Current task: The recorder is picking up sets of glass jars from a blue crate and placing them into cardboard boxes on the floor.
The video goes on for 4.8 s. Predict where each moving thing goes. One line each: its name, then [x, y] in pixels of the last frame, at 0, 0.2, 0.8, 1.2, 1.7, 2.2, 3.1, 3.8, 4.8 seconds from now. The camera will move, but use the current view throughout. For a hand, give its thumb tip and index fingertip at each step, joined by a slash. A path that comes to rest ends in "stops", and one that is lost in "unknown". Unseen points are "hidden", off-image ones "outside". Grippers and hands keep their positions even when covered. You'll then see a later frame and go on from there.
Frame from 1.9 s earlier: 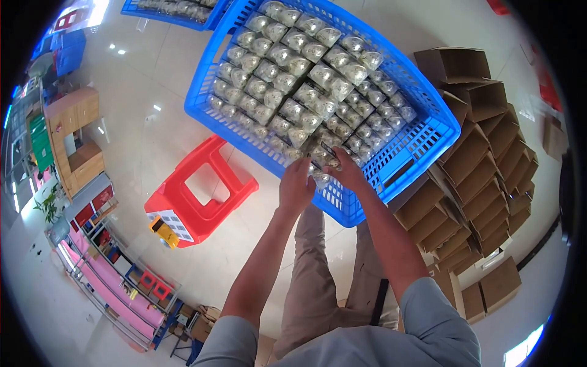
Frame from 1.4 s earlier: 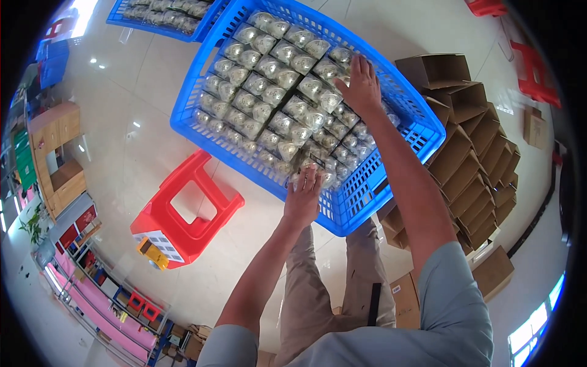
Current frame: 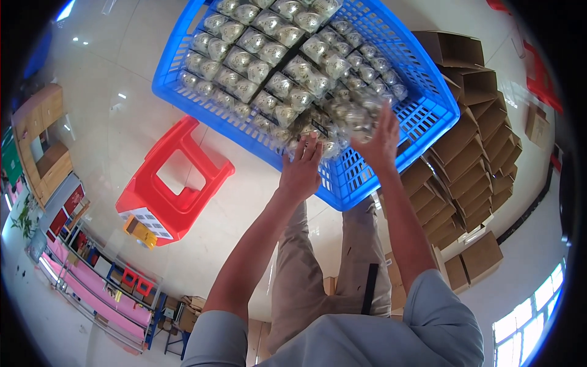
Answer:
bundle of clear packs of gold globes: [332, 128] [325, 131] [330, 121] [341, 146] [398, 274] [410, 240] [400, 224] [410, 208] [410, 208]
left hand: [314, 175]/[318, 145] [316, 171]/[301, 144] [302, 141]/[286, 145] [308, 156]/[308, 153] [375, 281]/[378, 242] [412, 241]/[427, 219] [406, 225]/[415, 205] [398, 213]/[399, 206] [282, 115]/[261, 118]
right hand: [355, 138]/[388, 101] [331, 134]/[352, 89] [332, 114]/[345, 88] [362, 153]/[380, 130] [387, 297]/[405, 275] [394, 254]/[390, 247] [384, 235]/[380, 233] [376, 222]/[377, 223] [301, 82]/[329, 57]

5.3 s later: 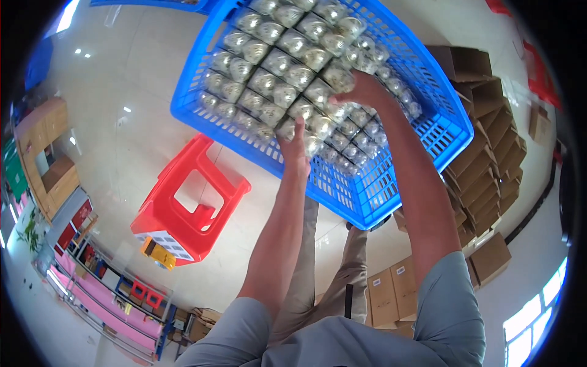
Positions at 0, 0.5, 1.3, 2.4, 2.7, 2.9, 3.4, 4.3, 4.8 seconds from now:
bundle of clear packs of gold globes: [319, 108] [380, 184] [423, 263] [418, 222] [417, 208] [403, 195] [417, 202] hidden hidden
bundle of clear packs of gold globes: [362, 55] [362, 55] [362, 55] [362, 55] [362, 55] [362, 55] [362, 55] [362, 55] [348, 64]
left hand: [299, 121]/[279, 127] [326, 202]/[299, 172] [409, 264]/[431, 235] [402, 220]/[410, 208] [364, 243]/[369, 232] [336, 252]/[339, 242] [327, 268]/[329, 258] [282, 233]/[275, 218] [288, 233]/[278, 214]
right hand: [329, 104]/[348, 72] [384, 215]/[413, 180] [394, 276]/[392, 267] [385, 229]/[387, 232] [409, 214]/[416, 207] [411, 196]/[417, 188] [409, 206]/[416, 196] [364, 98]/[377, 90] [353, 60]/[372, 63]

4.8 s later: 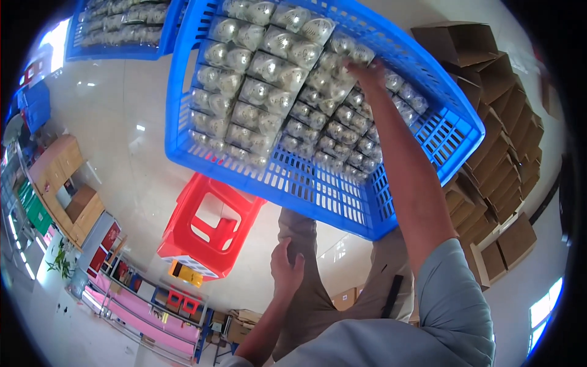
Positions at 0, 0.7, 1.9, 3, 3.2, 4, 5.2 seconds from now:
bundle of clear packs of gold globes: [338, 69] [322, 140] [264, 84] [333, 152] [351, 150] [461, 279] [443, 244]
left hand: [299, 257]/[287, 239] [343, 151]/[301, 138] [311, 105]/[292, 109] [340, 163]/[306, 141] [349, 156]/[317, 134] [405, 271]/[418, 226] [426, 224]/[434, 193]
right hand: [343, 61]/[366, 58] [351, 163]/[362, 131] [326, 77]/[333, 13] [372, 154]/[388, 133] [384, 149]/[391, 138] [413, 285]/[423, 258] [411, 243]/[404, 232]

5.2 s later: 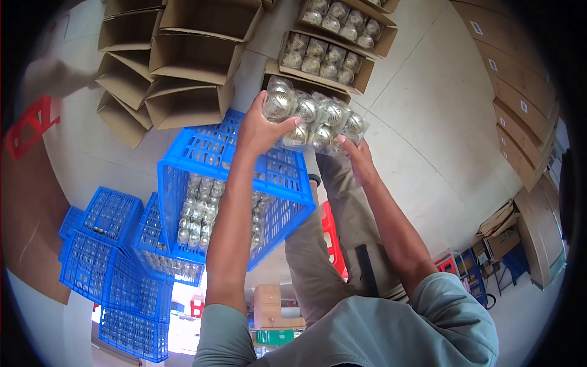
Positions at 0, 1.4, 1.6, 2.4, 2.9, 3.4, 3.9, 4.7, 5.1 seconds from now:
bundle of clear packs of gold globes: [314, 119] [233, 105] stops
left hand: [296, 125]/[260, 95] [275, 169]/[268, 159] [282, 214]/[279, 204] outside outside [281, 257]/[282, 254] [233, 276]/[235, 270] [265, 267]/[269, 263] [232, 281]/[230, 272]
right hand: [341, 139]/[338, 125] [341, 107]/[348, 109] [361, 106]/[362, 111] [202, 141]/[206, 130] [134, 280]/[129, 268] [262, 107]/[256, 95] [202, 273]/[201, 262] [230, 271]/[231, 253] [189, 115]/[193, 110]

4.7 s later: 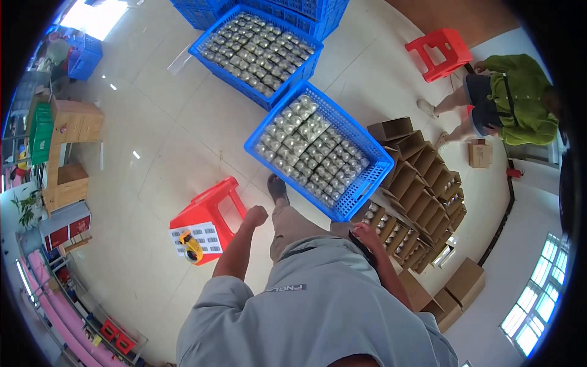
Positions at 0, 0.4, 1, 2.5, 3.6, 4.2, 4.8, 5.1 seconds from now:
bundle of clear packs of gold globes: [303, 139] [303, 139] [288, 145] [323, 170] [397, 192] [393, 193] [388, 189] [381, 183]
left hand: [262, 214]/[260, 216] [303, 204]/[299, 200] [283, 175]/[265, 178] [289, 191]/[280, 186] [392, 184]/[393, 172] [389, 187]/[390, 175] [386, 182]/[388, 174] [385, 179]/[386, 173]
right hand: [353, 228]/[352, 226] [387, 221]/[386, 221] [309, 131]/[318, 119] [325, 181]/[333, 170] [388, 204]/[384, 203] [382, 205]/[378, 205] [374, 201]/[373, 203] [371, 197]/[372, 200]

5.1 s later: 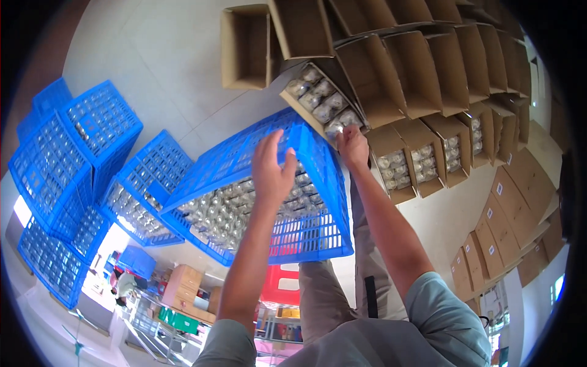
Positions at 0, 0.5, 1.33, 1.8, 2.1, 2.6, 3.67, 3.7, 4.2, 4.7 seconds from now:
bundle of clear packs of gold globes: [323, 104] [289, 94] stops
bundle of clear packs of gold globes: [194, 215] [194, 215] [185, 214] [188, 208] [196, 207] [192, 204] [266, 195] [267, 193] [274, 202] [271, 205]
left hand: [293, 147]/[283, 130] [279, 160]/[262, 141] [195, 242]/[195, 240] [188, 235]/[194, 234] [198, 234]/[199, 233] [189, 230]/[196, 230] [251, 219]/[242, 210] [251, 219]/[242, 211] [262, 218]/[258, 208] [260, 224]/[249, 211]
right hand: [341, 134]/[350, 130] [329, 128]/[333, 123] [171, 219]/[160, 194] [178, 214]/[161, 189] [191, 218]/[175, 190] [187, 214]/[173, 187] [261, 210]/[283, 175] [262, 211]/[285, 175] [281, 216]/[301, 185] [278, 220]/[300, 187]

